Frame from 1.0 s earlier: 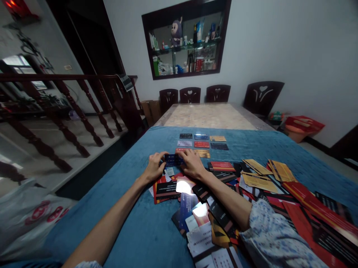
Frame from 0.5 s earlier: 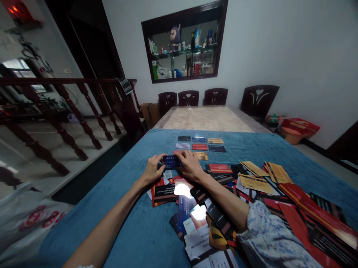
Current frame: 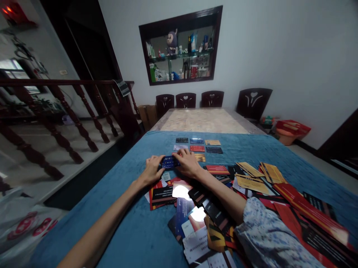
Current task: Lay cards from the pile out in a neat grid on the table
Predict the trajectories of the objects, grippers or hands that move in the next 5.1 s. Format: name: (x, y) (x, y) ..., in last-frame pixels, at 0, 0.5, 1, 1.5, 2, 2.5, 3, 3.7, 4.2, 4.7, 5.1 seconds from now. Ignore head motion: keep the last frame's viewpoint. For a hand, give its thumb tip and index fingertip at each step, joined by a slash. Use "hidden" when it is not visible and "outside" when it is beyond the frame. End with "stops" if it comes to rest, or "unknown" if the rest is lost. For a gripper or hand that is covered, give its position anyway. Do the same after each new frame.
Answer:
blue card with white text: (169, 162) (176, 156) (186, 153) (193, 147) (197, 142) stops
left hand: (163, 168)/(166, 157) (170, 164)/(173, 154) (181, 160)/(184, 151) (187, 153)/(190, 146) (193, 147)/(194, 142) (193, 144)/(194, 141) (192, 144)/(192, 142) (191, 144)/(192, 142) (192, 144)/(193, 140) (188, 145)/(192, 140) (183, 149)/(188, 144)
right hand: (178, 166)/(173, 156) (183, 163)/(181, 153) (193, 159)/(190, 151) (199, 153)/(197, 147) (203, 147)/(201, 141) (203, 144)/(201, 140) (202, 144)/(201, 140) (204, 143)/(201, 142) (203, 144)/(201, 139) (202, 141)/(200, 139) (195, 146)/(195, 148)

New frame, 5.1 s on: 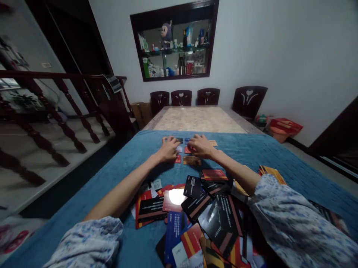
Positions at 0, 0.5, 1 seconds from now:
left hand: (177, 152)/(182, 146) (160, 169)/(165, 162) (153, 197)/(158, 174)
right hand: (190, 149)/(190, 150) (172, 168)/(171, 169) (164, 178)/(161, 179)

